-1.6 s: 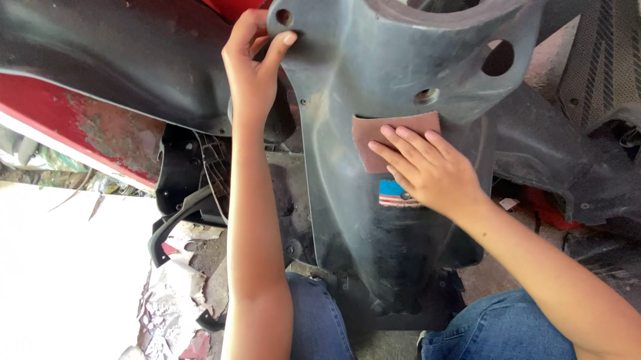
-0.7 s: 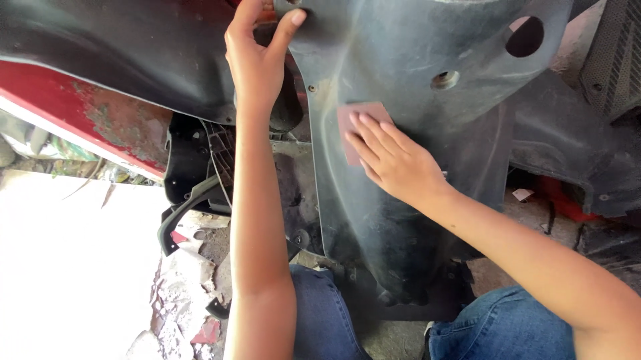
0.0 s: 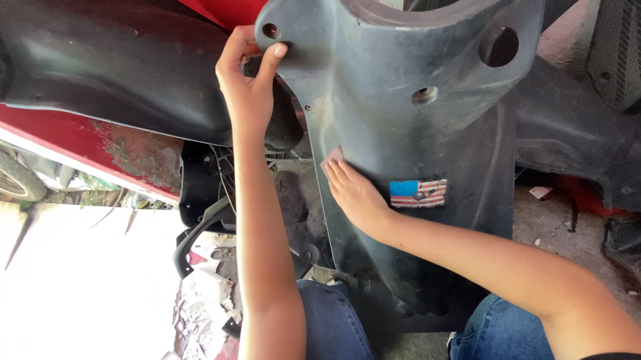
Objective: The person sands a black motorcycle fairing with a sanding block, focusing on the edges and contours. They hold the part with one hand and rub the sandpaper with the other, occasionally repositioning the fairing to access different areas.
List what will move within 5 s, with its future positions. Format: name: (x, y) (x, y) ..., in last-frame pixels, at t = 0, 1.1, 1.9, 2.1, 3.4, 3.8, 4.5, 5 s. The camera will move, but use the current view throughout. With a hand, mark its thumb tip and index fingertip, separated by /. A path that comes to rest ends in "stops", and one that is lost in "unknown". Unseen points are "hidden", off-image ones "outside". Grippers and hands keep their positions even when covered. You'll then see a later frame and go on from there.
black motorcycle fairing with flag sticker: (409, 145) (405, 136) (403, 136) (399, 135) (408, 146) (408, 143) (405, 108) (402, 109)
reddish-brown sandpaper sheet: (335, 162) (358, 144) (407, 160) (439, 145) (461, 101) (455, 100) (446, 78) (431, 125)
left hand: (284, 42)/(272, 37) (285, 40)/(270, 32) (287, 41)/(272, 35) (287, 39)/(273, 34) (297, 47)/(252, 5) (310, 85)/(296, 68) (281, 29)/(280, 27) (282, 37)/(251, 26)
right hand: (344, 192)/(328, 165) (360, 183)/(344, 149) (410, 201)/(390, 179) (429, 172)/(423, 147) (437, 135)/(444, 104) (433, 133)/(437, 104) (430, 124)/(456, 74) (421, 162)/(424, 120)

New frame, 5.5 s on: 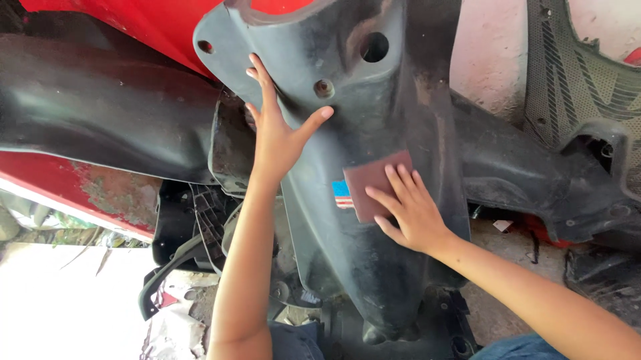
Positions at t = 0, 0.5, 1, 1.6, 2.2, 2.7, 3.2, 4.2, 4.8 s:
black motorcycle fairing with flag sticker: (353, 148) (360, 148) (365, 149) (364, 151) (367, 150) stops
reddish-brown sandpaper sheet: (379, 185) (395, 172) (408, 152) (409, 119) (402, 89) (401, 90) (403, 93) (410, 97) (404, 100)
left hand: (332, 111)/(246, 59) (338, 119)/(261, 62) (336, 123)/(262, 55) (336, 119)/(256, 57) (335, 117)/(259, 56) (334, 116)/(261, 56) (334, 120)/(263, 59) (334, 118)/(263, 58) (332, 116)/(260, 55)
right hand: (376, 215)/(372, 182) (388, 190)/(403, 146) (393, 171)/(419, 127) (412, 123)/(421, 86) (415, 93)/(431, 61) (421, 94)/(417, 59) (413, 104)/(424, 64) (406, 113)/(423, 82) (420, 100)/(418, 84)

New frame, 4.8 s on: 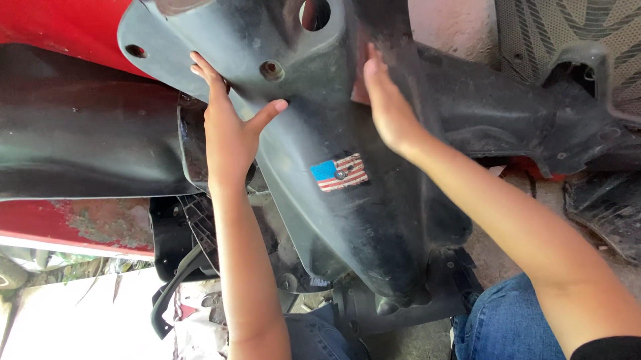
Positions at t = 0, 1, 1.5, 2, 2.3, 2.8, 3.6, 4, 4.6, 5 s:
reddish-brown sandpaper sheet: (363, 68) (346, 70) (346, 66) (356, 88) (364, 88) (369, 93) (360, 112) (372, 116) (364, 118) (356, 137)
right hand: (377, 65)/(375, 47) (361, 78)/(363, 41) (355, 90)/(362, 36) (350, 106)/(371, 58) (348, 117)/(373, 64) (364, 115)/(379, 70) (346, 144)/(372, 94) (366, 133)/(383, 94) (368, 146)/(374, 101) (359, 163)/(360, 121)

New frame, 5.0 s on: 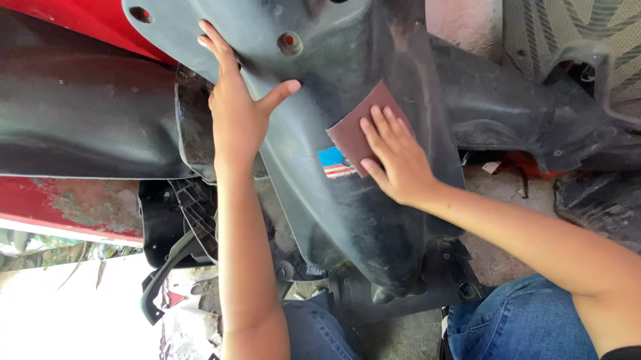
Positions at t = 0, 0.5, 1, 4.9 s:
black motorcycle fairing with flag sticker: (340, 115) (341, 119) (340, 116) (321, 143)
reddish-brown sandpaper sheet: (368, 128) (349, 142) (331, 182) (306, 173)
left hand: (296, 88)/(199, 29) (301, 89)/(199, 26) (301, 87)/(196, 26) (297, 76)/(272, 79)
right hand: (370, 154)/(374, 111) (352, 168)/(341, 134) (348, 198)/(323, 186) (301, 202)/(277, 178)

